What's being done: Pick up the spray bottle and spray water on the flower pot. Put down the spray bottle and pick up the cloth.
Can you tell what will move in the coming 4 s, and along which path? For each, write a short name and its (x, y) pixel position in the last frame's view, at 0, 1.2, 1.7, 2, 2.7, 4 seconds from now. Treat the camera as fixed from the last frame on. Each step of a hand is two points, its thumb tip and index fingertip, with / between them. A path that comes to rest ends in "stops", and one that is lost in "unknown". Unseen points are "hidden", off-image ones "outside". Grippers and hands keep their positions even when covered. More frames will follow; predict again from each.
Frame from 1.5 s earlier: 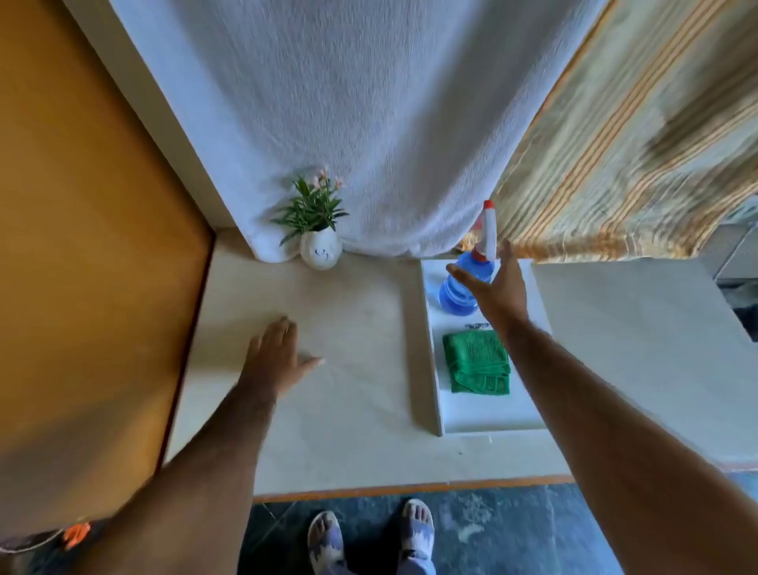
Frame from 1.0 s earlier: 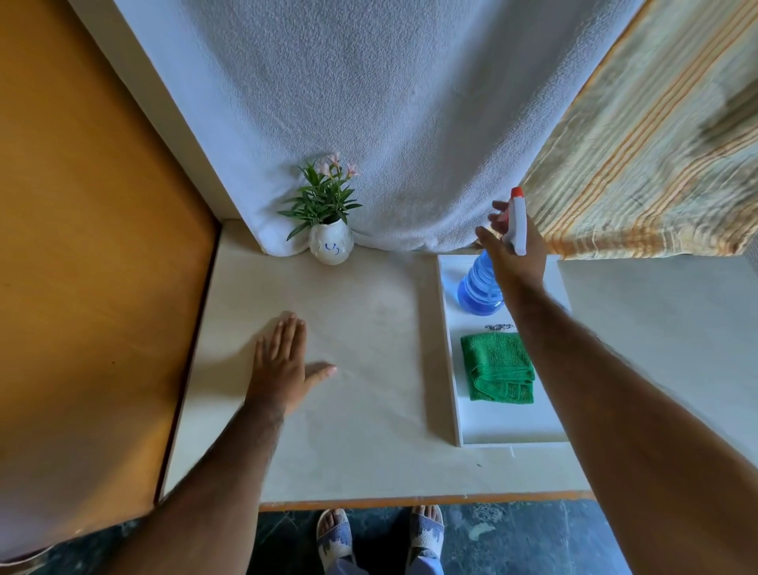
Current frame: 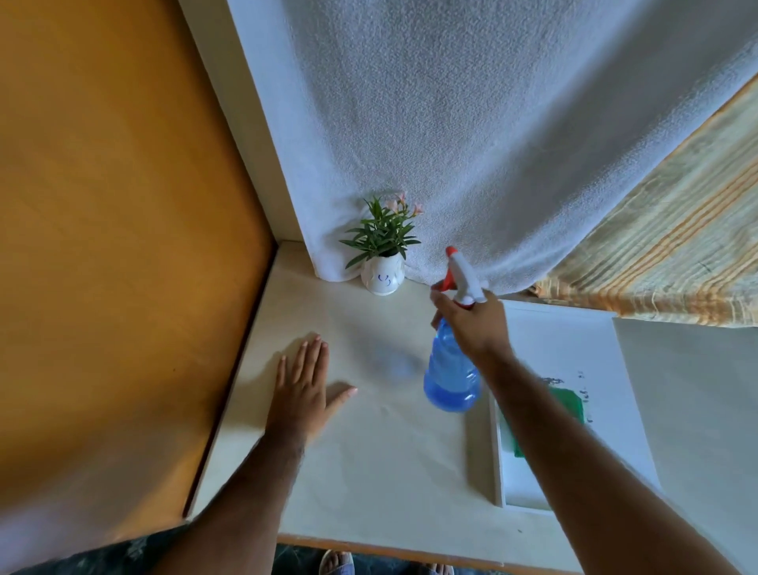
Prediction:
blue spray bottle: (455, 352) (430, 371) (446, 368) (500, 330) (547, 328) (550, 328)
right hand: (438, 296)/(439, 300) (387, 308)/(408, 321) (426, 311)/(428, 314) (501, 282)/(497, 274) (563, 282)/(568, 272) (547, 446)/(539, 401)

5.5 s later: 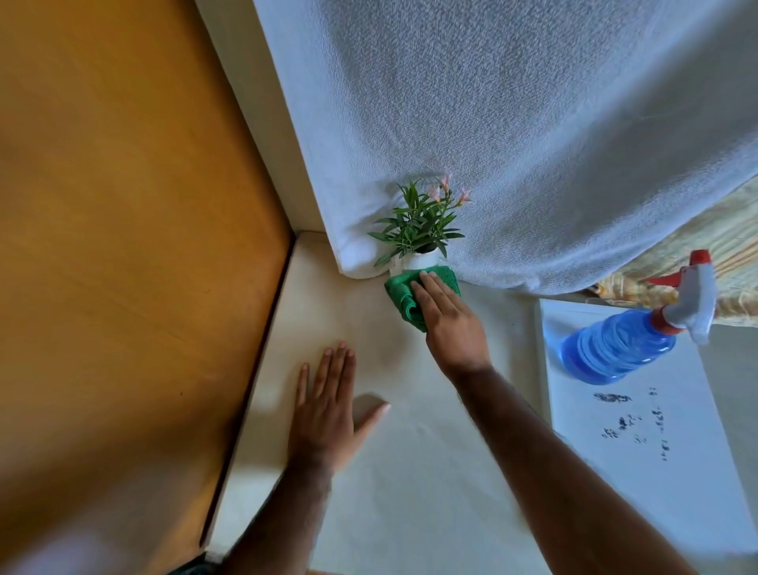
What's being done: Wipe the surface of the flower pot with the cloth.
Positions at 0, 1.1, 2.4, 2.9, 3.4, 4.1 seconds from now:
green cloth: (420, 295) (413, 299) (416, 294) (400, 284) (401, 290) (422, 301)
right hand: (435, 321)/(423, 288) (424, 320)/(411, 295) (433, 306)/(419, 280) (417, 293)/(403, 271) (415, 299)/(401, 278) (433, 315)/(421, 297)

